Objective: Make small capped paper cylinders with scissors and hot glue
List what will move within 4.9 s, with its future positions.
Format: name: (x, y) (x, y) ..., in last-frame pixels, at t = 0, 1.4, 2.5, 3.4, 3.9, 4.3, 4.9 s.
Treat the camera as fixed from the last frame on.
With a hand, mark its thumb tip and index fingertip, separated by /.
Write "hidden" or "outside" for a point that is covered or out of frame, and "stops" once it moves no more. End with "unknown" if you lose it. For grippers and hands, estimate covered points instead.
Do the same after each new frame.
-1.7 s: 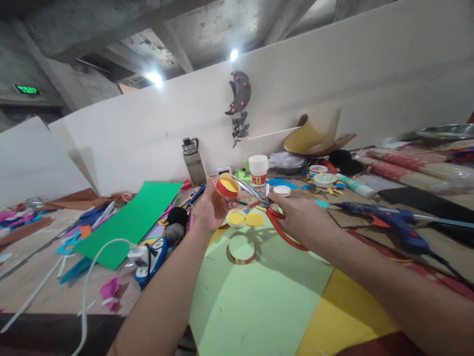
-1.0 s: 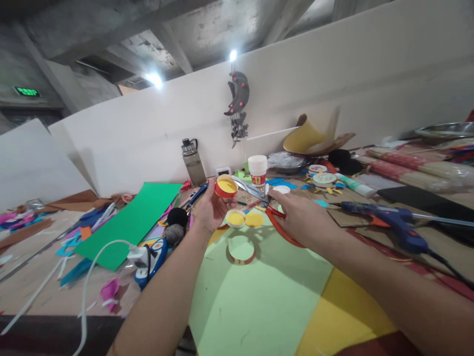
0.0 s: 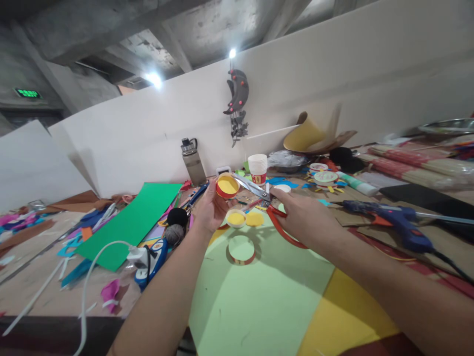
left hand: (213, 177)/(225, 175) (212, 177)/(228, 178) (211, 176)/(231, 182) (215, 181)/(228, 184) (207, 177)/(227, 183) (212, 178)/(227, 179) (214, 180)/(228, 184)

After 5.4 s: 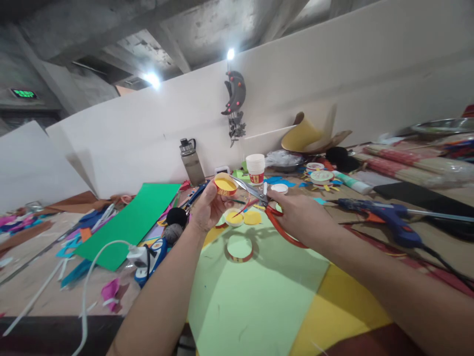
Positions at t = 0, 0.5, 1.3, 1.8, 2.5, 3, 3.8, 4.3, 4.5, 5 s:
red paper cylinder with yellow cap: (226, 186) (228, 188) (227, 191) (224, 190) (232, 193) (226, 192) (226, 198) (222, 198) (221, 199) (219, 201)
left hand: (214, 180)/(224, 181) (216, 181)/(230, 183) (214, 180)/(228, 183) (208, 177)/(228, 182) (220, 183)/(233, 184) (212, 179)/(230, 184) (214, 182)/(234, 198) (212, 181)/(231, 198) stops
right hand: (275, 208)/(267, 194) (275, 209)/(267, 193) (272, 208)/(265, 193) (276, 210)/(266, 196) (271, 210)/(265, 194) (274, 209)/(265, 195) (271, 211)/(261, 195) (268, 211)/(261, 197) (270, 212)/(262, 197) (269, 213)/(257, 197)

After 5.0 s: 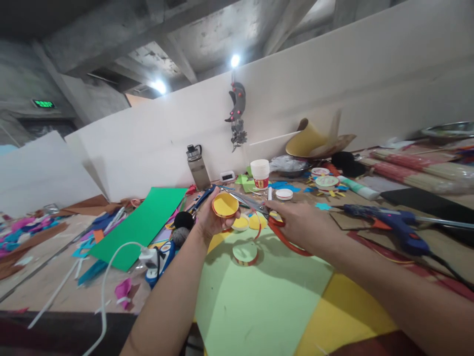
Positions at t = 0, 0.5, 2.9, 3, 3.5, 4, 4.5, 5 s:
red paper cylinder with yellow cap: (225, 206) (225, 192) (236, 190) (237, 190) (242, 192) (239, 191) (245, 193) (241, 191)
large scissors with red and yellow handles: (265, 211) (273, 202) (291, 236) stops
blue hot glue gun: (394, 220) (394, 220) (314, 167) (289, 178) (276, 189) (278, 192) (275, 193) (282, 193)
left hand: (219, 187)/(235, 206) (216, 187)/(225, 181) (228, 186)/(235, 182) (227, 187)/(233, 184) (235, 190)/(240, 186) stops
right hand: (274, 218)/(262, 203) (272, 209)/(267, 198) (305, 188)/(305, 189) (286, 195)/(285, 192) (275, 199)/(272, 198) (279, 201)/(277, 193) (276, 203)/(272, 192) (282, 203)/(279, 191)

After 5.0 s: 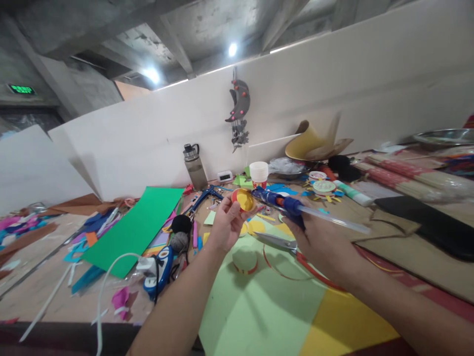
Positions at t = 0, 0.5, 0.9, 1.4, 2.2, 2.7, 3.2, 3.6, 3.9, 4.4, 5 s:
blue hot glue gun: (285, 205) (288, 207) (288, 208) (281, 210) (275, 214) (278, 214) (282, 216) (281, 221) (320, 214) (367, 217) (380, 230)
left hand: (239, 201)/(240, 194) (238, 200)/(239, 194) (238, 200)/(239, 195) (243, 202)/(242, 200) (245, 201)/(246, 192) (244, 202)/(244, 191) (241, 201)/(239, 190) (244, 203)/(241, 190) (231, 197)/(229, 190) (232, 197)/(234, 194) (237, 199)/(238, 191)
right hand: (285, 214)/(281, 199) (289, 216)/(284, 204) (290, 218)/(284, 204) (293, 221)/(280, 203) (294, 223)/(276, 205) (297, 224)/(280, 205) (297, 226)/(283, 209) (296, 235)/(280, 213) (310, 226)/(308, 224) (358, 214)/(377, 234) (299, 203)/(293, 203)

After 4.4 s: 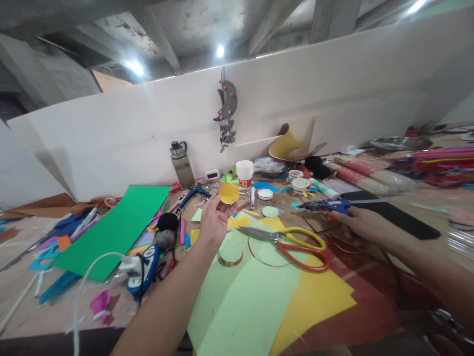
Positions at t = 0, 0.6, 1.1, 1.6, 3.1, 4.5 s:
red paper cylinder with yellow cap: (228, 194) (233, 193) (238, 195) (237, 203) stops
blue hot glue gun: (333, 208) (344, 219) stops
left hand: (219, 194)/(221, 191) (224, 195)/(225, 188) (230, 198)/(232, 193) (236, 200)/(235, 197) (241, 202)/(240, 196) (240, 203)/(240, 197)
right hand: (327, 207)/(342, 223) (279, 197)/(274, 198) (247, 194)/(244, 192) (247, 206)/(243, 203) (249, 201)/(248, 200) (248, 202)/(248, 196)

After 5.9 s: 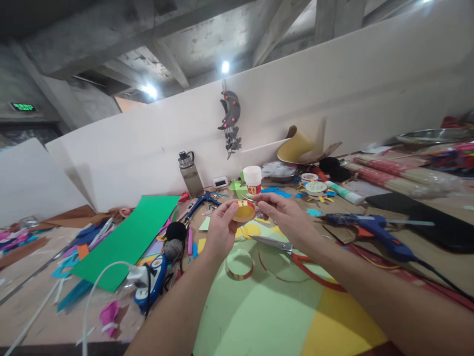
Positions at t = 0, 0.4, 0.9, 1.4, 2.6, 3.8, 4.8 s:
left hand: (238, 203)/(241, 202) (244, 208)/(247, 205) (244, 205)/(250, 203) (239, 202)/(246, 203) (249, 210)/(253, 201) (250, 213)/(254, 204) (246, 210)/(248, 199)

